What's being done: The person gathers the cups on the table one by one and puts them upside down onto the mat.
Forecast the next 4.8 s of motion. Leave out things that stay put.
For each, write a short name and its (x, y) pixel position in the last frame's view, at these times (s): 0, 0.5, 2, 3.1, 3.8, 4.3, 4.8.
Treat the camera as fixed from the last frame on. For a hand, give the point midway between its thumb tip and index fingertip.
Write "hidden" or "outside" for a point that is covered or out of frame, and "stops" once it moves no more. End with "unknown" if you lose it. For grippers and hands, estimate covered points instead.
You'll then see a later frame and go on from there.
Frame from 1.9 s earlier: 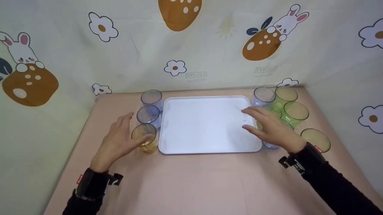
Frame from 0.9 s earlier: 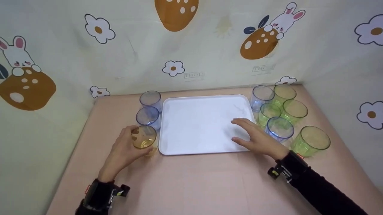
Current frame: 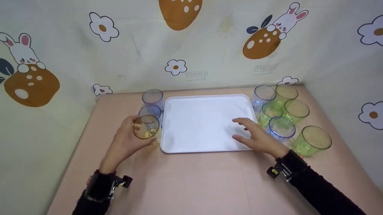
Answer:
yellow translucent cup: (148, 131) (153, 125) (166, 117) (185, 108) (198, 105) (208, 105) (217, 109)
left hand: (145, 130) (151, 125) (163, 117) (175, 109) (187, 106) (196, 107) (206, 112)
right hand: (230, 131) (231, 130) (230, 122) (227, 115) (223, 111) (220, 109) (221, 107)

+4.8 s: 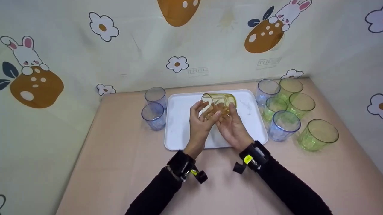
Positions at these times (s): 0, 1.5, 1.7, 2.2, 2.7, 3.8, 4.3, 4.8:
yellow translucent cup: (219, 105) (223, 106) (226, 105) (230, 103) (234, 102) (240, 102) (241, 101) (241, 98)
left hand: (208, 108) (212, 115) (211, 113) (206, 114) (199, 115) (191, 130) (184, 131) (184, 134)
right hand: (223, 103) (225, 100) (227, 99) (232, 97) (236, 96) (239, 95) (238, 96) (236, 93)

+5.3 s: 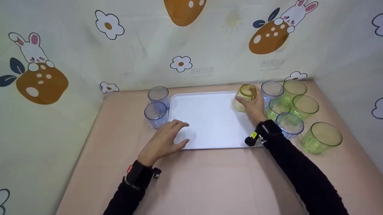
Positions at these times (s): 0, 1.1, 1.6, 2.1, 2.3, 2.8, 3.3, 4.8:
left hand: (186, 135) (187, 136) (186, 136) (184, 135) (183, 135) (179, 130) (166, 121) (152, 115)
right hand: (242, 93) (240, 93) (240, 95) (243, 96) (242, 95) (246, 93) (244, 94) (235, 106)

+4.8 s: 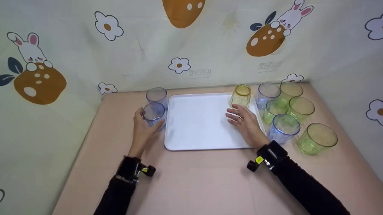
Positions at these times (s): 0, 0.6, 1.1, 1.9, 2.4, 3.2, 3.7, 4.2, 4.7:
blue translucent cup: (154, 116) (154, 116) (155, 115) (154, 116) (152, 117) (153, 115) (159, 113) (168, 112) (182, 111)
left hand: (150, 116) (150, 115) (153, 115) (154, 116) (151, 116) (152, 115) (156, 112) (163, 111) (174, 112)
right hand: (233, 108) (232, 109) (229, 111) (228, 114) (228, 114) (230, 113) (230, 112) (228, 110) (221, 111)

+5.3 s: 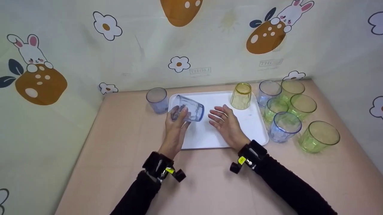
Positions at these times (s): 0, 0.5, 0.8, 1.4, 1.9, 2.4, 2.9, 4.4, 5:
blue translucent cup: (189, 109) (194, 107) (195, 107) (201, 105) (205, 106) (208, 107) (211, 109) (211, 110) (215, 106)
left hand: (180, 110) (184, 108) (185, 108) (191, 105) (195, 106) (198, 108) (202, 112) (203, 114) (200, 123)
right hand: (216, 109) (217, 106) (216, 106) (215, 106) (212, 106) (212, 105) (212, 106) (209, 105) (213, 102)

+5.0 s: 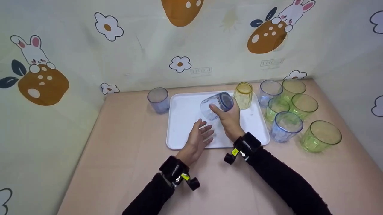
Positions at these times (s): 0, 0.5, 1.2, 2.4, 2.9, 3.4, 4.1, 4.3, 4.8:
blue translucent cup: (217, 106) (220, 105) (222, 103) (221, 99) stops
left hand: (201, 123) (193, 121) (187, 121) (178, 125) (178, 126) (178, 127) (173, 123) (170, 121) (162, 114)
right hand: (214, 102) (218, 101) (217, 100) (216, 96) (216, 93) (216, 93) (215, 91) (216, 91) (221, 87)

